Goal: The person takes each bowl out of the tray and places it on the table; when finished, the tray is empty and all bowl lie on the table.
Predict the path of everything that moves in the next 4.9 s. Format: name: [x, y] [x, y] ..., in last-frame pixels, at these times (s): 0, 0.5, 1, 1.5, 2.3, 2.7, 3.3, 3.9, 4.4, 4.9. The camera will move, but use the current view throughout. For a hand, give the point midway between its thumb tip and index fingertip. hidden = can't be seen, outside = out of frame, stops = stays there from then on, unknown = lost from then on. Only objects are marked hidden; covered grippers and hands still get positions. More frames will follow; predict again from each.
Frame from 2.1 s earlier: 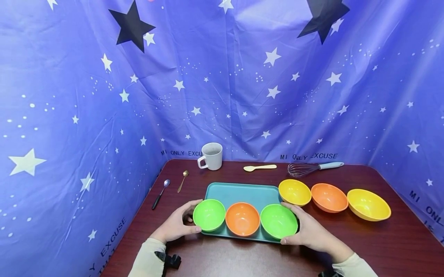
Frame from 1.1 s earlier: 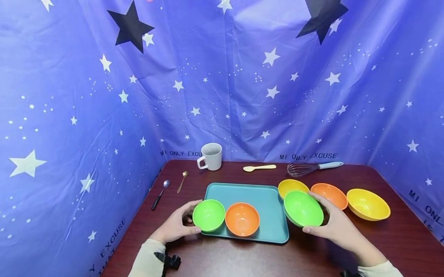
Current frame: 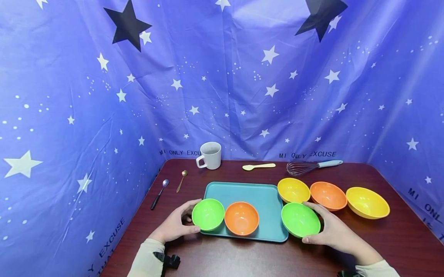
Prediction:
right hand: [307, 221] [309, 222] [309, 222] [309, 222] [308, 203] [287, 200] [259, 207] [247, 214] [246, 218] [247, 219]

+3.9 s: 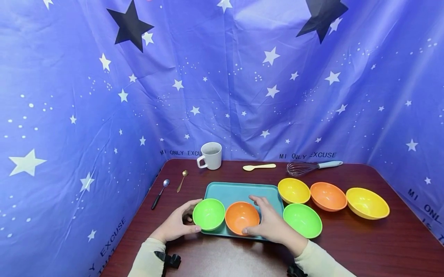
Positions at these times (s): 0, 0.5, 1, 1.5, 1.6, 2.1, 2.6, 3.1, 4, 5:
orange plastic bowl: [242, 219] [243, 219] [242, 218] [242, 219] [242, 219] [245, 212] [247, 209] [248, 207] [263, 199] [303, 205]
left hand: [204, 215] [204, 215] [204, 215] [204, 215] [204, 215] [204, 215] [203, 215] [203, 216] [203, 222] [202, 225]
right hand: [248, 214] [247, 218] [247, 219] [247, 220] [248, 220] [250, 214] [251, 210] [253, 208] [269, 201] [310, 205]

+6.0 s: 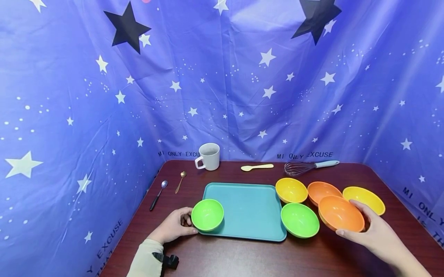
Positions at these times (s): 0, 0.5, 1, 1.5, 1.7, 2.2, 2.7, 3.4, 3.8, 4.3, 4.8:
orange plastic bowl: [341, 215] [341, 220] [341, 224] stops
right hand: [350, 214] [350, 220] [350, 223] [350, 226] [350, 226] [351, 224] [349, 212] [292, 199] [268, 200] [244, 206] [230, 212]

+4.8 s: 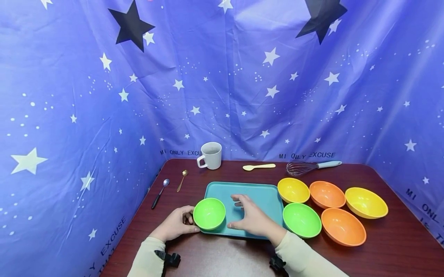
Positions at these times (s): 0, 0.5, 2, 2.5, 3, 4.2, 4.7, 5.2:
green plastic bowl: [210, 214] [210, 214] [212, 213] [219, 209] [235, 206] [317, 203] [354, 206] [384, 218]
right hand: [232, 211] [223, 213] [218, 213] [225, 209] [242, 206] [326, 205] [365, 209] [398, 218]

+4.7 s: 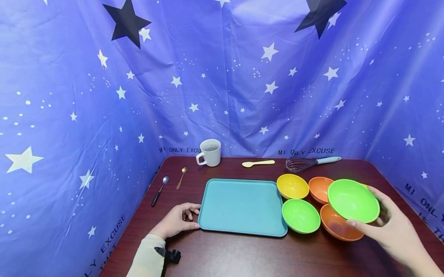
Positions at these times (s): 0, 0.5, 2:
green plastic bowl: [353, 202] [383, 213] [388, 232]
right hand: [364, 204] [396, 213] [403, 237]

